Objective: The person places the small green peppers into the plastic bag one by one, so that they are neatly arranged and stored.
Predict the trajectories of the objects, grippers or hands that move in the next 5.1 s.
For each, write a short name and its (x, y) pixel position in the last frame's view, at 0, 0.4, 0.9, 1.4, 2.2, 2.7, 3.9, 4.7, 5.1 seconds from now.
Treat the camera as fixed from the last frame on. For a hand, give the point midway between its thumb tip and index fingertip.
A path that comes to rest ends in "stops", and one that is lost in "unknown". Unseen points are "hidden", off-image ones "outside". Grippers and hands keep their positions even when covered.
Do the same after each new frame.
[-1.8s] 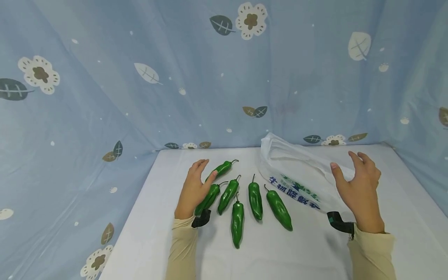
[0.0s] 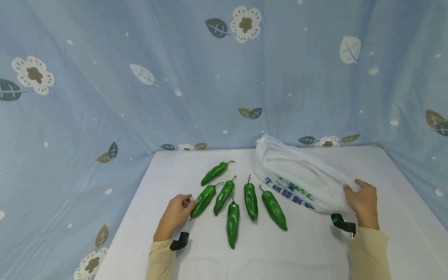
small green pepper: (203, 201) (204, 201) (204, 201) (204, 201) (205, 198) (210, 190) (226, 182) (238, 176) (249, 171)
left hand: (192, 201) (194, 204) (197, 205) (198, 205) (199, 203) (205, 194) (221, 187) (232, 181) (243, 176)

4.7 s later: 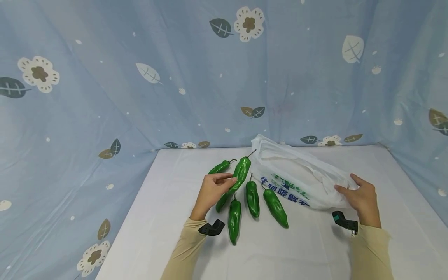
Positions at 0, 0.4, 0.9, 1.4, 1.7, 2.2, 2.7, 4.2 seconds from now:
small green pepper: (239, 173) (250, 169) (263, 165) (278, 163) (284, 165) (291, 164) (301, 163) (311, 175)
left hand: (234, 179) (245, 174) (258, 168) (273, 167) (279, 169) (288, 167) (297, 167) (310, 177)

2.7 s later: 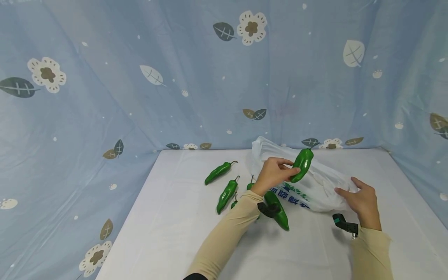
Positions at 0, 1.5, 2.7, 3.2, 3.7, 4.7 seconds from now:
small green pepper: (302, 165) (311, 177) (311, 187) (314, 187) stops
left hand: (298, 169) (310, 179) (308, 190) (311, 192) (313, 193) (313, 195)

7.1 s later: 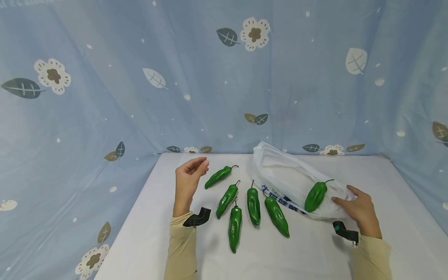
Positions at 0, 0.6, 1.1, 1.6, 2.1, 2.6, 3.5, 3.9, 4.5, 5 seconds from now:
left hand: (205, 161) (204, 162) (205, 166) (206, 173) (208, 178) (210, 180) (211, 186) (212, 185) (212, 180) (217, 178)

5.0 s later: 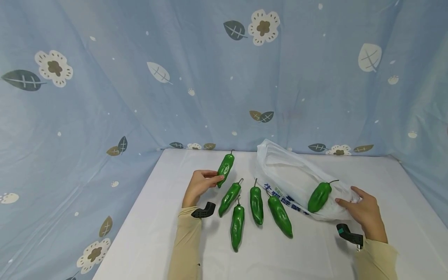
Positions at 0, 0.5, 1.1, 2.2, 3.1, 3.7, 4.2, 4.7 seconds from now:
small green pepper: (225, 170) (229, 169) (236, 169) (270, 167) (282, 169) (290, 171) (297, 175) (302, 181)
left hand: (220, 176) (224, 176) (231, 175) (264, 174) (277, 176) (285, 178) (291, 183) (298, 189)

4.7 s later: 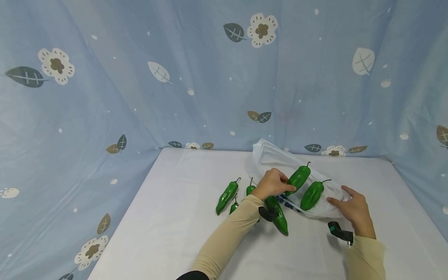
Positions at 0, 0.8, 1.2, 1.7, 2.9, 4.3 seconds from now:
small green pepper: (298, 180) (300, 184) (301, 184) (301, 186) stops
left hand: (293, 188) (296, 191) (297, 193) (296, 195) (296, 199) (287, 178)

